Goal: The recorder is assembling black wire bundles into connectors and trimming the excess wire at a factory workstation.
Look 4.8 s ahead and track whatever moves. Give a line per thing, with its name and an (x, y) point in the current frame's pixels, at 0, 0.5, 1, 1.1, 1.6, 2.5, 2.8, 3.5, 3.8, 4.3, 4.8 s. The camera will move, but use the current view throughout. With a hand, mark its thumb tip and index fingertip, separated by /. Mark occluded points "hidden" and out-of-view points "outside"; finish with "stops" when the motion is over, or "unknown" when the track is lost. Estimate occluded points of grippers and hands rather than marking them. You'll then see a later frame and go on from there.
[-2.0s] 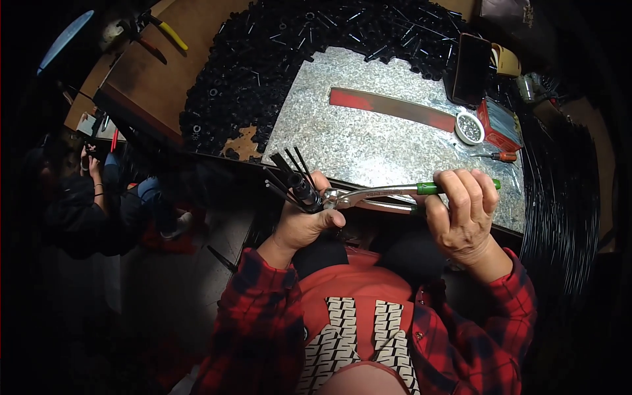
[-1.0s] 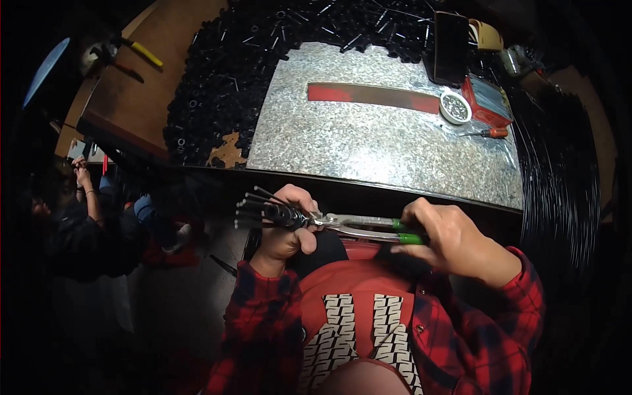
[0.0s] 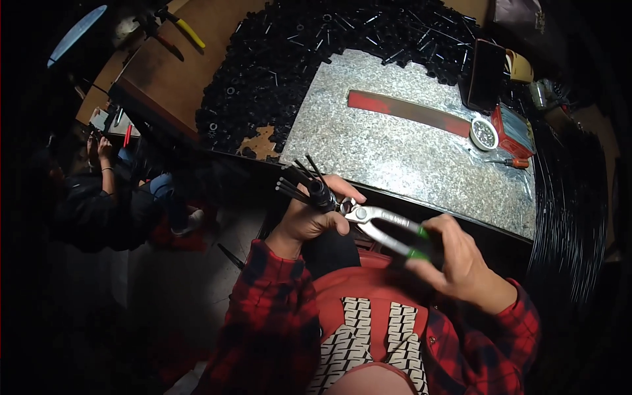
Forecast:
green-handled metal pincers: (395, 230) (401, 235) (394, 232) (394, 232) (436, 196) (488, 127) (483, 111) (408, 210) (409, 228) (393, 219) (390, 211)
black wire bundle with connector: (319, 196) (332, 209) (332, 203) (329, 200) (325, 193) (330, 207) (332, 200) (366, 212) (370, 214) (364, 214) (359, 219)
left hand: (351, 239)/(358, 199) (359, 255)/(372, 209) (359, 247)/(367, 199) (358, 246)/(366, 198) (356, 227)/(354, 190) (361, 230)/(352, 185) (364, 225)/(352, 178) (392, 248)/(377, 185) (394, 247)/(381, 187) (392, 251)/(378, 186) (384, 250)/(373, 192)
right hand: (419, 260)/(427, 228) (426, 266)/(423, 237) (419, 252)/(407, 233) (405, 252)/(406, 237) (444, 207)/(448, 201) (498, 139)/(501, 133) (495, 126)/(498, 126) (387, 225)/(387, 217) (390, 233)/(386, 219) (387, 226)/(380, 219) (364, 227)/(361, 216)

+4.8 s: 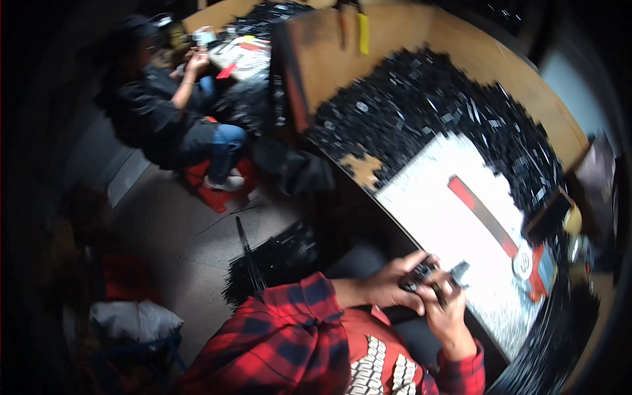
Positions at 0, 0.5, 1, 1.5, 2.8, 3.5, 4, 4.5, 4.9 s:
green-handled metal pincers: (448, 284) (435, 285) (437, 298) (437, 300) (449, 295) (488, 278) stops
black wire bundle with connector: (415, 277) (374, 252) (384, 259) (387, 264) (378, 247) (405, 277) (461, 306) (449, 295) (460, 287)
left hand: (423, 311)/(435, 262) (385, 287)/(407, 253) (396, 306)/(415, 272) (406, 304)/(417, 271) (390, 270)/(405, 252) (323, 183)/(363, 202) (441, 298)/(443, 284) (498, 274)/(508, 256) (497, 265)/(497, 258)
right hand: (418, 286)/(421, 277) (435, 316)/(444, 279) (448, 314)/(449, 282) (450, 317)/(450, 284) (438, 320)/(454, 283) (417, 328)/(435, 291) (434, 308)/(443, 308) (418, 314)/(425, 303) (468, 275)/(481, 280)

